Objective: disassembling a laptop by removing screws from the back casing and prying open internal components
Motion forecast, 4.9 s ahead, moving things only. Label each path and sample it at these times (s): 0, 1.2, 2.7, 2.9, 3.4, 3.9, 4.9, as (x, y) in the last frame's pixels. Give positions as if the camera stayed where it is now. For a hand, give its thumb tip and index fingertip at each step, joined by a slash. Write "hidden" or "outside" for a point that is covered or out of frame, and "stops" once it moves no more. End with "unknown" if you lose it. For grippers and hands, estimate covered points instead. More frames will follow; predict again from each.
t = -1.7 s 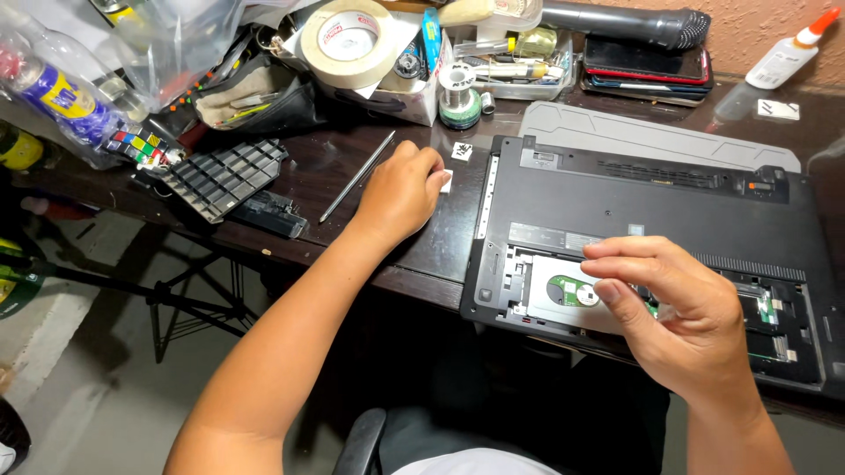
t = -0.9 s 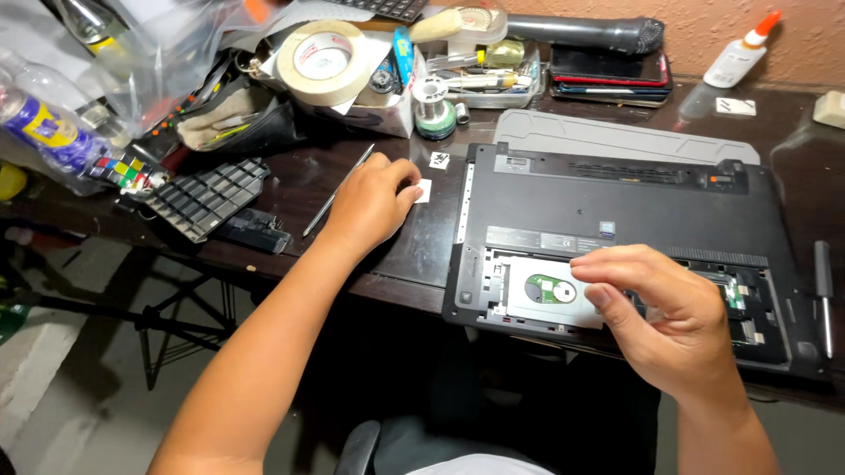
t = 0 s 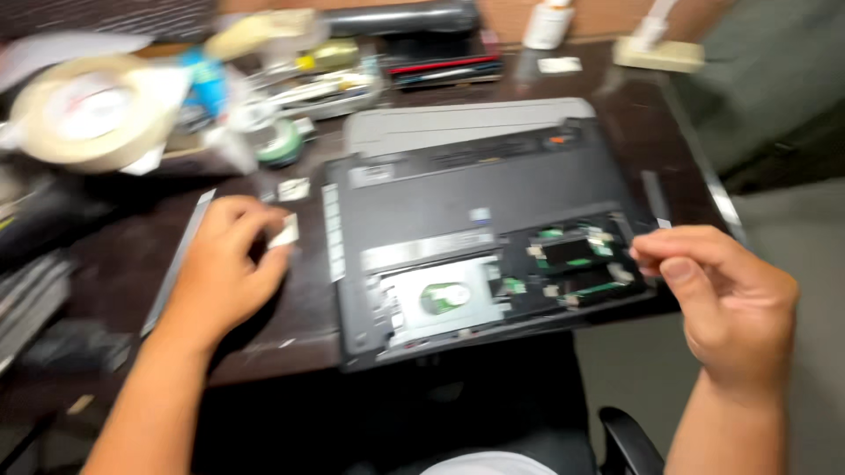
dark grey precision screwdriver: (655, 201) (565, 227) (374, 244) (371, 245) (368, 262) (378, 246) (411, 206)
left hand: (281, 247)/(284, 221) (344, 284)/(355, 269) (371, 282)/(376, 266) (387, 274)/(389, 279) (392, 270)/(400, 266) (398, 271)/(377, 280) (324, 284)/(325, 272)
right hand: (671, 255)/(652, 250) (551, 257)/(547, 241) (382, 269)/(367, 207) (370, 252)/(348, 234) (380, 241)/(339, 223) (362, 276)/(359, 243) (397, 246)/(388, 212)

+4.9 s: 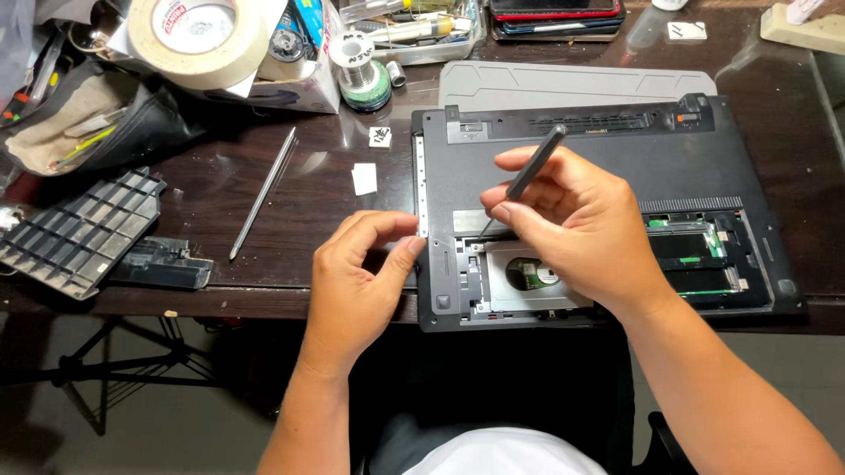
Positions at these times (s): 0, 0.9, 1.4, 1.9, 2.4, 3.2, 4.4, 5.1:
dark grey precision screwdriver: (531, 169) (525, 186) (530, 184) (527, 179) (419, 90) (380, 132) (571, 223) (543, 248)
thin metal pry tool: (263, 193) (279, 181) (272, 163) (298, 178) (285, 181) (287, 199) stops
left hand: (417, 239)/(419, 227) (247, 204)/(249, 204) (260, 185)/(253, 185) (286, 204)/(277, 203) (283, 198)/(275, 199) (346, 197)/(349, 179) (395, 247)/(404, 233) (462, 297)/(472, 285)
right hand: (502, 210)/(498, 172) (499, 221)/(501, 196) (500, 220)/(503, 189) (500, 213)/(501, 186) (392, 143)/(393, 113) (379, 160)/(369, 148) (534, 262)/(612, 160) (498, 305)/(495, 284)

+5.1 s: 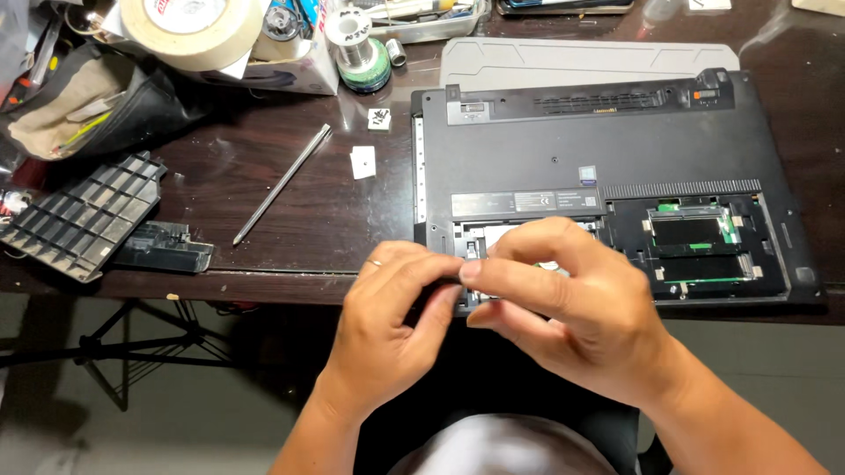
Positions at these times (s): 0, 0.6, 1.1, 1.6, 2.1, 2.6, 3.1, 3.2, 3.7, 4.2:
dark grey precision screwdriver: (535, 233) (506, 257) (508, 268) (514, 268) (538, 234) (547, 221) (541, 248) (539, 256) (544, 252) (536, 224)
left hand: (451, 283)/(462, 271) (489, 280)/(481, 268) (489, 286)/(480, 287) (481, 316)/(464, 274) (480, 317)/(467, 275) (449, 274)/(459, 264) (366, 253)/(381, 242) (351, 251)/(364, 241) (350, 248)/(362, 239) (344, 251)/(355, 243)
right hand: (487, 292)/(481, 270) (474, 284)/(477, 239) (468, 290)/(471, 261) (473, 289)/(476, 272) (499, 274)/(496, 234) (504, 258)/(505, 228) (507, 279)/(504, 250) (505, 276)/(501, 257) (509, 274)/(508, 247) (504, 266)/(506, 232)

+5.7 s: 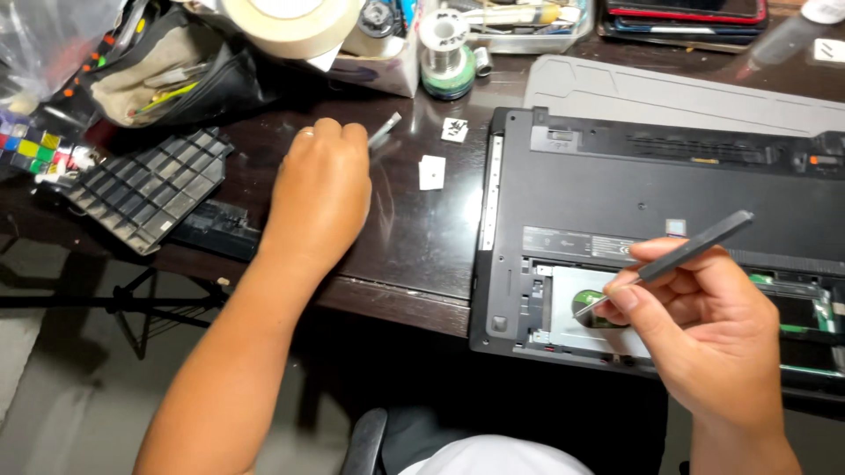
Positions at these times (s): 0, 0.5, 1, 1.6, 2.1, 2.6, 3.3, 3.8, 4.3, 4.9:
dark grey precision screwdriver: (684, 252) (727, 254) (729, 254) (733, 255) (733, 254) (700, 280) (693, 329) (656, 343) (644, 344) (542, 319)
thin metal pry tool: (374, 140) (548, 223) (566, 224) (589, 212) (572, 211) (440, 147) (404, 194) (396, 199) (383, 204) (382, 209)
left hand: (338, 168)/(351, 166) (550, 229)/(560, 215) (571, 224)/(584, 209) (586, 236)/(601, 218) (576, 210)/(594, 183) (458, 164)/(454, 136) (404, 211)/(406, 194) (393, 217)/(394, 203) (379, 218)/(383, 204) (380, 223)/(380, 206)
right hand: (619, 287)/(633, 259) (644, 286)/(665, 256) (650, 285)/(668, 257) (653, 285)/(672, 255) (652, 284)/(673, 256) (624, 299)/(640, 280) (605, 329)/(612, 314) (587, 341)/(588, 326) (575, 335)/(579, 319) (520, 324)/(514, 307)

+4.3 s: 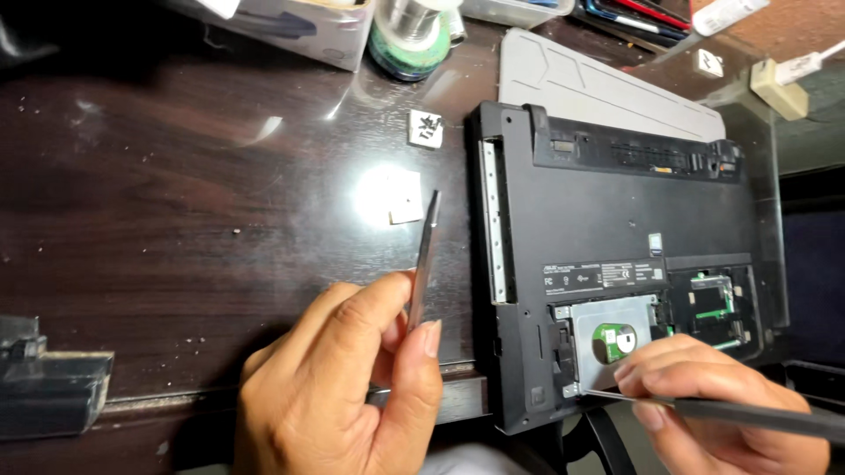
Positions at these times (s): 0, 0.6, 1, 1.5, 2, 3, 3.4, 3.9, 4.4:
dark grey precision screwdriver: (746, 416) (632, 403) (611, 371) (679, 311) (655, 304) (567, 286) (610, 265) (742, 271) (754, 289)
thin metal pry tool: (419, 290) (416, 298) (415, 296) (414, 288) (411, 287) (404, 287) (416, 283) (602, 302) (617, 288)
left hand: (423, 319)/(420, 292) (420, 324)/(414, 295) (420, 315)/(414, 289) (419, 312)/(418, 288) (419, 300)/(415, 273) (415, 290)/(411, 254) (428, 282)/(423, 248) (622, 304)/(595, 261) (636, 296)/(612, 257)
right hand: (641, 398)/(643, 380) (599, 408)/(586, 388) (599, 396)/(586, 388) (616, 358)/(620, 337) (601, 346)/(611, 324) (582, 345)/(587, 320) (600, 327)/(592, 301) (680, 329)/(697, 287) (696, 339)/(712, 300)

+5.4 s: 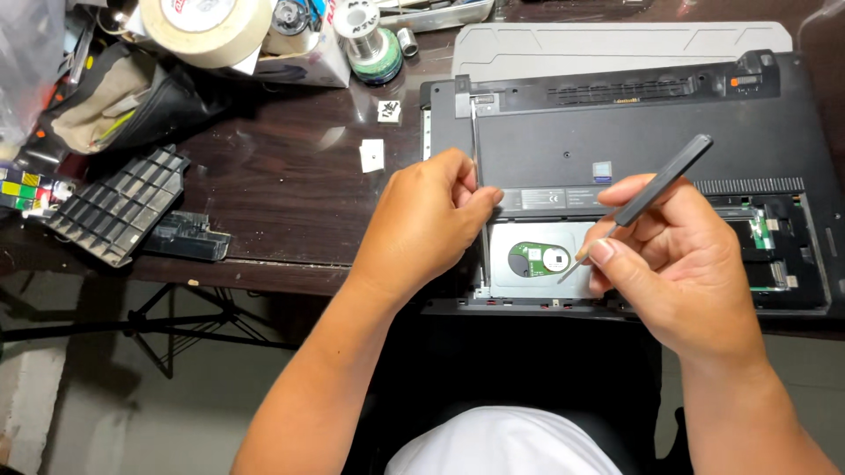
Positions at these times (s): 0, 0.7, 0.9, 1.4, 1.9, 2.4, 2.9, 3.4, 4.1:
dark grey precision screwdriver: (656, 186) (664, 184) (667, 184) (681, 186) (844, 249) outside outside outside (836, 269)
thin metal pry tool: (479, 189) (499, 182) (496, 167) (535, 190) (627, 228) (630, 230) (590, 194) (572, 200) (369, 191)
left hand: (492, 192)/(462, 205) (506, 188)/(482, 210) (503, 173)/(488, 194) (523, 207)/(536, 204) (585, 233)/(617, 227) (584, 243)/(615, 238) (561, 214)/(573, 224) (562, 212)/(555, 224) (357, 205)/(361, 196)
right hand: (595, 244)/(605, 204) (600, 240)/(612, 200) (602, 240)/(614, 200) (612, 244)/(624, 206) (707, 273)/(746, 246) (757, 307)/(796, 290) (768, 304)/(799, 287) (765, 300)/(797, 282) (744, 274)/(756, 267)

